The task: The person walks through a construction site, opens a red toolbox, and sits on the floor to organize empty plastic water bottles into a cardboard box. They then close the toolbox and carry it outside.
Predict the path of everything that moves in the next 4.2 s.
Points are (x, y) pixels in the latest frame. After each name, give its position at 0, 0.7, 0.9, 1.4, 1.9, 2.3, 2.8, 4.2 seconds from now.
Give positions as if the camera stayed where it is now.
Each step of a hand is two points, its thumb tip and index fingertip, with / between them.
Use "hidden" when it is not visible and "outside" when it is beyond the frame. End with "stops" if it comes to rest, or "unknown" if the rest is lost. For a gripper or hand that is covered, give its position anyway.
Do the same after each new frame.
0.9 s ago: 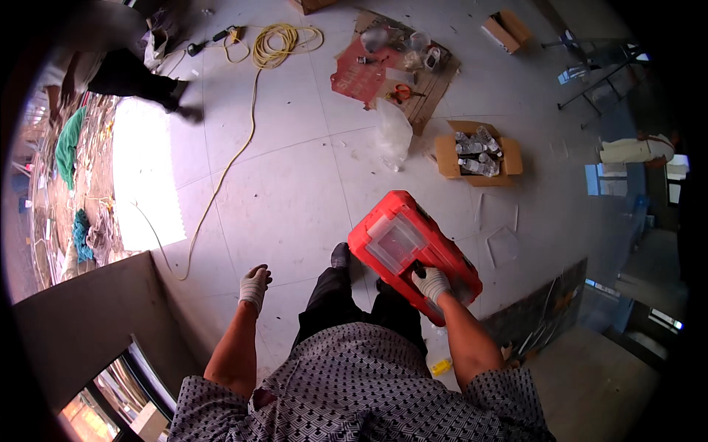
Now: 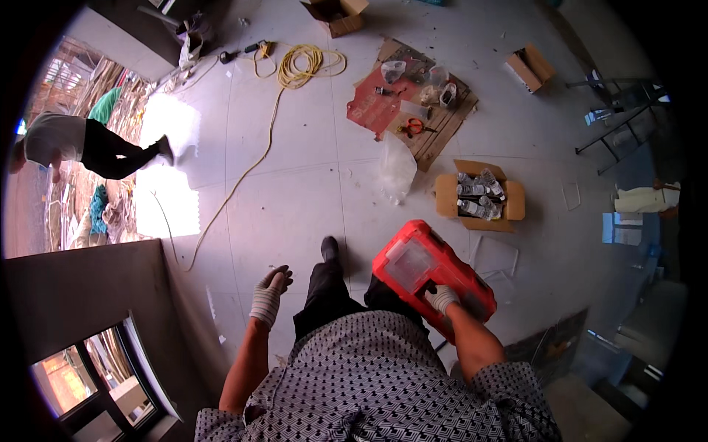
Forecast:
red toolbox: (433, 281) (437, 259) (438, 243) (423, 213) (421, 203) (395, 174) (325, 101) (176, 72)
left hand: (281, 273)/(286, 268) (230, 229)/(236, 228) (222, 202)/(228, 199) (238, 253)/(243, 252) (236, 179)/(243, 177) (224, 234)/(229, 236) (176, 188)/(182, 187) (114, 170)/(118, 169)
right hand: (427, 291)/(432, 292) (431, 271)/(430, 280) (428, 261)/(429, 269) (421, 232)/(427, 244) (421, 224)/(426, 234) (395, 195)/(407, 202) (331, 121)/(337, 127) (182, 72)/(187, 72)

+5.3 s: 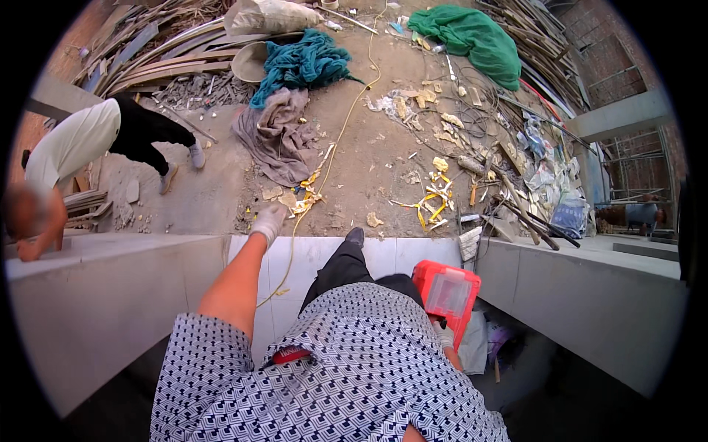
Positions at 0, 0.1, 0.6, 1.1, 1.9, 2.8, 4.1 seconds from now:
red toolbox: (446, 301) (456, 283) (452, 206) (456, 153) (458, 65) (451, 8) outside
left hand: (284, 211)/(285, 213) (295, 178)/(296, 180) (305, 134)/(304, 138) (323, 89)/(325, 93) (327, 6)/(328, 8) outside outside
right hand: (436, 322)/(434, 328) (444, 306)/(441, 315) (444, 221)/(440, 229) (451, 162)/(449, 171) (450, 68)/(453, 78) (451, 9)/(452, 15) outside

